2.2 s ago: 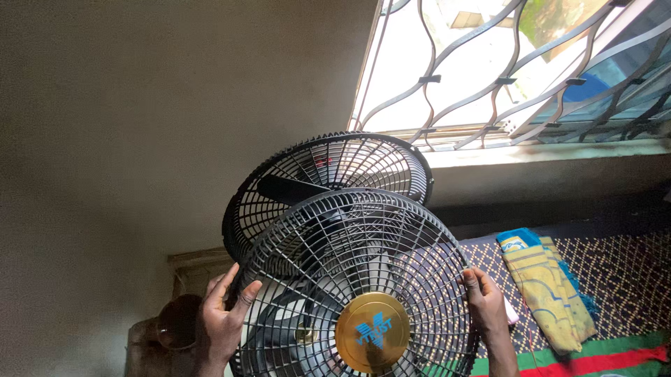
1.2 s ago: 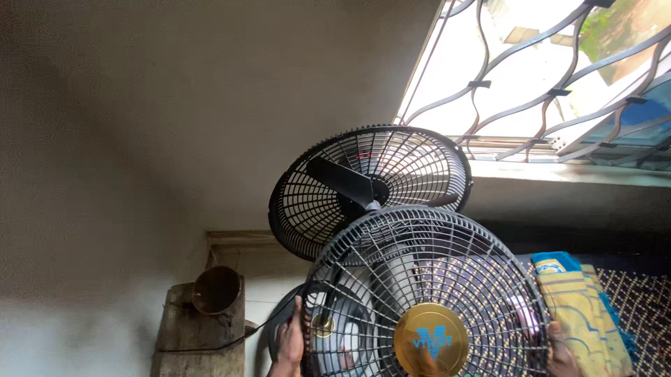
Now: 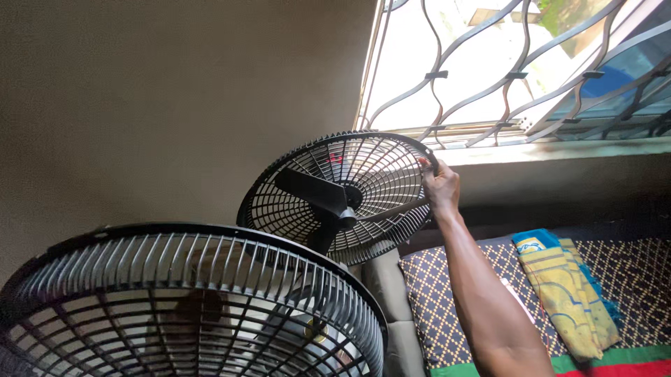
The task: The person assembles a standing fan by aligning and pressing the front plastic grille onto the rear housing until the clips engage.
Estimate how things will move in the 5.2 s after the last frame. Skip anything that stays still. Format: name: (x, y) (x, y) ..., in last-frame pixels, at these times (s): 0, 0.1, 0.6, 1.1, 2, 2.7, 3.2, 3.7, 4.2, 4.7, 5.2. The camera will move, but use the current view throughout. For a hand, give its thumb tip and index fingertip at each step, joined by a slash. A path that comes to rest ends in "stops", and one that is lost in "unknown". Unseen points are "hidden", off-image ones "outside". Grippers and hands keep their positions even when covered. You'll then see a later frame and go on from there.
black front fan grille with gold badge: (194, 325) (194, 322) (238, 318) (339, 287) (400, 296) (397, 310) (395, 316) (385, 320) stops
left hand: (230, 304)/(244, 325) (231, 303)/(244, 324) (240, 292)/(252, 312) (247, 285)/(258, 302) (281, 240)/(302, 248) (275, 270)/(285, 275) (271, 285)/(278, 277) (262, 285)/(271, 281) (257, 288)/(264, 281) (261, 281)/(270, 282) (266, 275)/(274, 271)
right hand: (421, 160)/(420, 162) (421, 159)/(421, 161) (421, 155)/(422, 160) (474, 207)/(461, 203) (494, 255)/(481, 254) (506, 264)/(489, 268) (511, 256)/(491, 262) (503, 252)/(484, 258) (497, 254)/(479, 263) (500, 254)/(484, 259) (498, 259)/(482, 267)

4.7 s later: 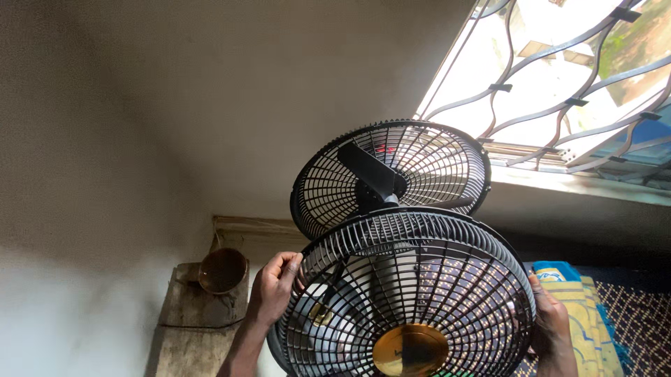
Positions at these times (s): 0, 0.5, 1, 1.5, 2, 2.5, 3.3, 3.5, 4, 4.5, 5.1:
black front fan grille with gold badge: (408, 323) (405, 321) (391, 317) (390, 320) (391, 321) (388, 317) (378, 310) (379, 309) (389, 309) stops
left hand: (296, 259)/(303, 262) (302, 254)/(308, 252) (274, 248)/(278, 247) (269, 252)/(277, 254) (270, 254)/(278, 255) (261, 251)/(270, 258) (254, 253)/(263, 255) (257, 257)/(265, 257) (267, 270)/(277, 268) (271, 266)/(283, 266) (275, 267)/(282, 265)
right hand: (535, 278)/(515, 281) (529, 283)/(510, 289) (524, 269)/(507, 271) (524, 268)/(508, 270) (524, 269)/(509, 269) (561, 265)/(531, 248) (504, 253)/(493, 252) (501, 252)/(492, 252) (501, 252)/(492, 250) (500, 247)/(493, 245) (502, 253)/(495, 252)

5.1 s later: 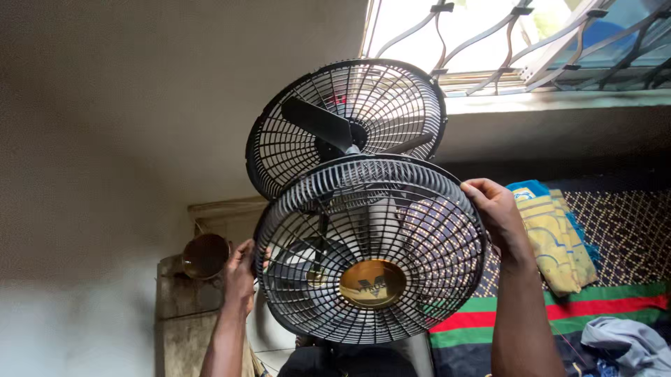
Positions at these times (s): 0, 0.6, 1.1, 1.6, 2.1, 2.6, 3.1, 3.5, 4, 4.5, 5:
black front fan grille with gold badge: (371, 264) (437, 270) (433, 270) (414, 249) (399, 243) (393, 240) (407, 238) (411, 241) (407, 236) (404, 234) (401, 237)
left hand: (249, 246)/(257, 242) (309, 259)/(316, 254) (306, 252)/(314, 247) (286, 250)/(293, 245) (274, 255)/(280, 250) (270, 250)/(276, 245) (283, 246)/(288, 237) (285, 244)/(290, 240) (280, 248)/(284, 239) (269, 250)/(277, 234) (259, 246)/(273, 223)
right hand: (466, 186)/(460, 187) (564, 212)/(556, 210) (570, 223)/(561, 221) (537, 200)/(530, 199) (516, 185)/(509, 184) (504, 182)/(498, 181) (518, 189)/(509, 185) (524, 198)/(514, 198) (517, 192)/(508, 195) (506, 199)/(488, 201) (484, 210)/(467, 210)

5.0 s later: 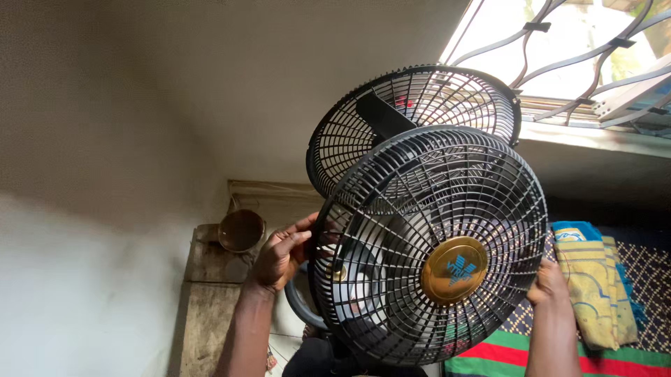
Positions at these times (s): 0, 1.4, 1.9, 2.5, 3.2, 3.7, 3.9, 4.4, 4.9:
black front fan grille with gold badge: (440, 257) (418, 255) (410, 244) (429, 184) (435, 179) (412, 185) (395, 187) (367, 191) (388, 213)
left hand: (305, 235)/(321, 217) (294, 227)/(304, 230) (276, 210)/(289, 204) (276, 196)/(305, 185) (276, 189)/(312, 180) (269, 207)/(298, 200) (256, 211)/(278, 206) (232, 214)/(253, 217) (261, 222)/(273, 217)
right hand: (529, 249)/(510, 245) (527, 235)/(515, 230) (525, 221)/(512, 217) (541, 206)/(527, 198) (563, 191)/(545, 187) (576, 194)/(538, 191) (588, 194)/(530, 190) (577, 189)/(500, 187) (515, 213)/(490, 209)

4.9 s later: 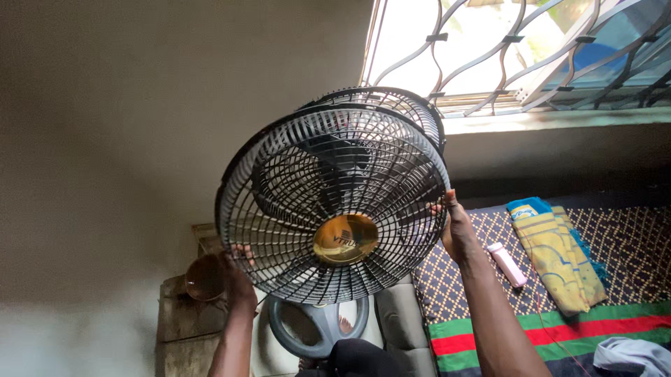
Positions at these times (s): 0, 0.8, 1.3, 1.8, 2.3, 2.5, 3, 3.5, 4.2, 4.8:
black front fan grille with gold badge: (338, 218) (356, 196) (349, 184) (350, 182) (348, 180) (347, 180) (351, 181) (348, 182) stops
left hand: (215, 255)/(229, 247) (278, 227)/(266, 216) (274, 215)/(264, 207) (276, 219)/(262, 216) (272, 219)/(261, 215) (271, 220)/(262, 217) (279, 220)/(262, 213) (275, 222)/(257, 220) (271, 220)/(258, 216) (268, 218)/(249, 214)
right hand: (450, 192)/(431, 193) (458, 173)/(452, 169) (440, 154)/(442, 150) (440, 146)/(445, 140) (438, 145)/(443, 135) (437, 144)/(442, 133) (445, 141)/(441, 128) (431, 111)/(428, 106) stops

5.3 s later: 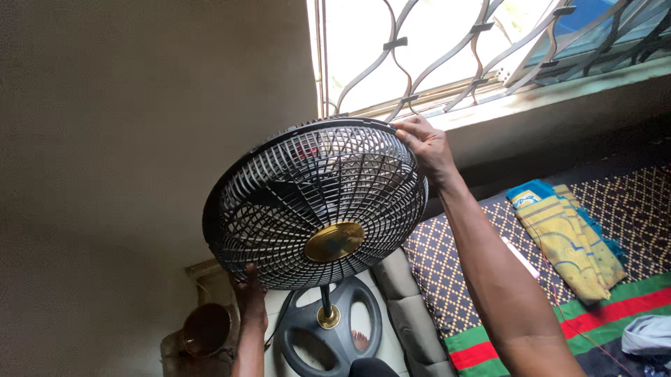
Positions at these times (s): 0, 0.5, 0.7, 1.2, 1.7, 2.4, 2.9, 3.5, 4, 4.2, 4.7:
left hand: (253, 266)/(236, 263) (241, 263)/(232, 260) (239, 264)/(231, 259) (236, 265)/(229, 261) (242, 263)/(235, 258) (242, 262)/(233, 262) (237, 262)/(229, 262) (240, 264)/(233, 260) stops
right hand: (396, 133)/(390, 125) (399, 143)/(404, 135) (399, 148)/(397, 143) (397, 143)/(390, 145) (401, 142)/(397, 144) (405, 140)/(400, 134) (401, 143)/(396, 137) (401, 140)/(394, 139) (404, 137)/(397, 136) (404, 136)/(398, 135) (400, 139)/(393, 130)

